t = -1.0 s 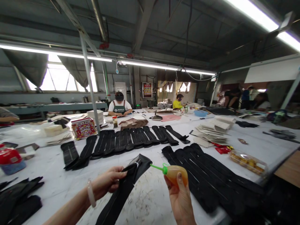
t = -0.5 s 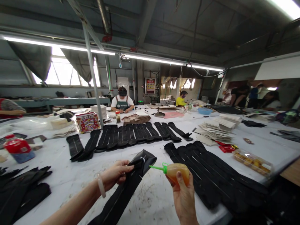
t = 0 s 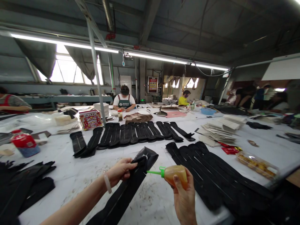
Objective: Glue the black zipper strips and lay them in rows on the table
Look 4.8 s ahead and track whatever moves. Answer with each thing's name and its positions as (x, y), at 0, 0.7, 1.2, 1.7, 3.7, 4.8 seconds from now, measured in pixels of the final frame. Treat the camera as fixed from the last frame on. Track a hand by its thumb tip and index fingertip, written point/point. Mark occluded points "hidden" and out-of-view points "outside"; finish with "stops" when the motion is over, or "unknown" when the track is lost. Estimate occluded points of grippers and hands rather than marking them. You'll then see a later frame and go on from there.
orange glue bottle with green nozzle: (175, 175) (158, 185) (147, 176) (141, 182) (144, 178) (144, 178)
black zipper strip: (126, 191) (107, 185) (80, 193) (89, 200) (174, 180) (174, 180)
black zipper strip: hidden hidden hidden hidden outside (112, 212)
left hand: (140, 163)/(134, 165) (117, 157)/(112, 157) (72, 141)/(66, 147) (73, 153)/(72, 155) outside (115, 213)/(119, 210)
right hand: (176, 173)/(182, 168) (165, 176)/(156, 181) (147, 172)/(148, 172) (143, 188)/(148, 177) (141, 177)/(147, 172) outside

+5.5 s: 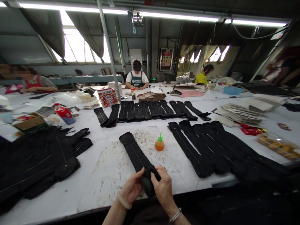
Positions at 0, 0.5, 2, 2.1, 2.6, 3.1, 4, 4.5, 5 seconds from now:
orange glue bottle with green nozzle: (159, 145) (159, 145) (159, 145) (159, 145) (159, 145) (163, 148) (162, 145) (155, 142) (153, 142)
black zipper strip: (139, 161) (141, 157) (137, 163) (137, 164) (138, 168) (137, 171) (133, 171) stops
left hand: (145, 169)/(147, 167) (150, 170)/(152, 165) (139, 180)/(133, 177) (142, 181)/(142, 164) (143, 187)/(147, 176) (140, 182)/(142, 173) (134, 174)/(138, 168) stops
right hand: (153, 172)/(152, 172) (160, 180)/(166, 175) (143, 178)/(146, 174) (143, 179)/(146, 174) (159, 154)/(162, 147) (162, 154)/(161, 143) (162, 145)/(163, 136) (154, 147)/(155, 132) (155, 146)/(151, 132)

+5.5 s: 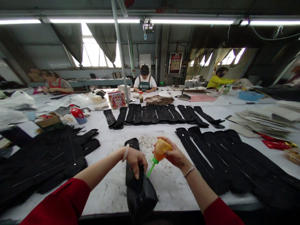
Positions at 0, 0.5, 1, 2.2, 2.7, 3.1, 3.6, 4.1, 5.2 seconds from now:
orange glue bottle with green nozzle: (161, 149) (163, 149) (167, 151) (186, 149) (190, 148) (192, 149) (193, 151) (202, 148) (202, 145)
black zipper strip: (137, 178) (137, 179) (137, 176) (145, 165) (147, 161) (147, 158) (148, 155) (146, 159) (155, 158)
left hand: (137, 181)/(143, 176) (136, 179)/(142, 174) (135, 176)/(140, 170) (143, 160)/(143, 157) (145, 156)/(147, 153) (147, 153)/(148, 151) (149, 149)/(149, 148) (151, 141)/(147, 141) (157, 142)/(151, 142)
right hand: (165, 153)/(159, 138) (167, 151)/(161, 138) (172, 152)/(165, 139) (191, 149)/(184, 140) (195, 148)/(190, 139) (198, 150)/(194, 138) (198, 152)/(195, 141) (207, 148)/(200, 142) (203, 145)/(208, 139)

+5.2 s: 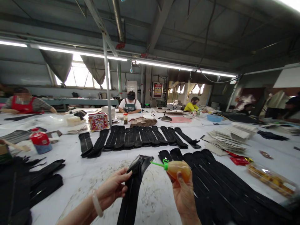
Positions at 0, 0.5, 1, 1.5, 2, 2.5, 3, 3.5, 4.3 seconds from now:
orange glue bottle with green nozzle: (179, 171) (177, 169) (175, 170) (178, 169) (171, 183) (159, 211) (155, 187) stops
black zipper strip: (132, 194) (134, 197) (135, 198) (134, 196) (123, 214) (120, 215) (118, 210) (119, 204) (120, 201)
left hand: (134, 173)/(129, 173) (137, 172)/(130, 174) (138, 171)/(131, 173) (137, 172)/(131, 175) (126, 169)/(120, 172) (117, 223)/(112, 205) (116, 199)/(114, 198) (117, 199)/(123, 199) (129, 219)/(128, 211)
right hand: (179, 171)/(183, 163) (178, 170)/(185, 161) (175, 173)/(181, 160) (178, 167)/(181, 163) (176, 175)/(169, 178) (160, 208)/(155, 204) (152, 191)/(157, 182) outside/(132, 214) (140, 214)/(141, 212)

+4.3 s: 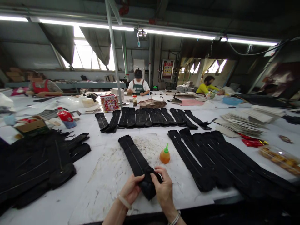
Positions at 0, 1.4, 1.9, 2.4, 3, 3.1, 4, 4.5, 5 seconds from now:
orange glue bottle with green nozzle: (165, 156) (165, 156) (165, 156) (172, 156) (184, 155) (178, 156) (154, 151) (150, 150) (149, 148)
black zipper strip: (137, 164) (136, 168) (136, 168) (138, 171) (133, 176) (132, 176) (130, 176) stops
left hand: (145, 176)/(144, 171) (142, 181)/(143, 177) (141, 190)/(147, 171) (141, 187)/(143, 177) (132, 179)/(137, 174) (131, 179)/(136, 174) (129, 178)/(135, 174) stops
right hand: (154, 174)/(154, 173) (140, 178)/(143, 174) (140, 183)/(144, 182) unknown

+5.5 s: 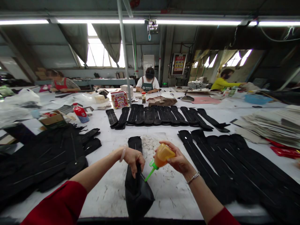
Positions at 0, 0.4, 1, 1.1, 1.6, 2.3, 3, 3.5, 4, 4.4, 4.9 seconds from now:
orange glue bottle with green nozzle: (164, 155) (166, 155) (172, 156) (173, 157) (185, 155) (203, 155) (208, 159) (211, 161) (210, 154) (208, 154) (203, 153)
black zipper strip: (137, 178) (136, 177) (136, 175) (136, 175) (142, 172) (153, 163) (153, 160) (152, 160) (151, 158) (152, 160) (150, 164)
left hand: (135, 179)/(139, 175) (133, 176)/(137, 173) (132, 173)/(136, 169) (132, 172)/(137, 168) (140, 165)/(141, 161) (151, 157)/(152, 155) (154, 153)/(154, 151) (158, 149)/(156, 148) (156, 147)/(151, 147) (157, 146)/(151, 147) (157, 144)/(151, 145)
right hand: (168, 161)/(161, 142) (170, 160)/(163, 143) (178, 162)/(170, 145) (179, 162)/(171, 145) (190, 159)/(182, 145) (208, 158)/(202, 143) (212, 163)/(206, 147) (217, 163)/(208, 149) (213, 156)/(208, 147) (211, 156)/(213, 148) (206, 156)/(210, 147)

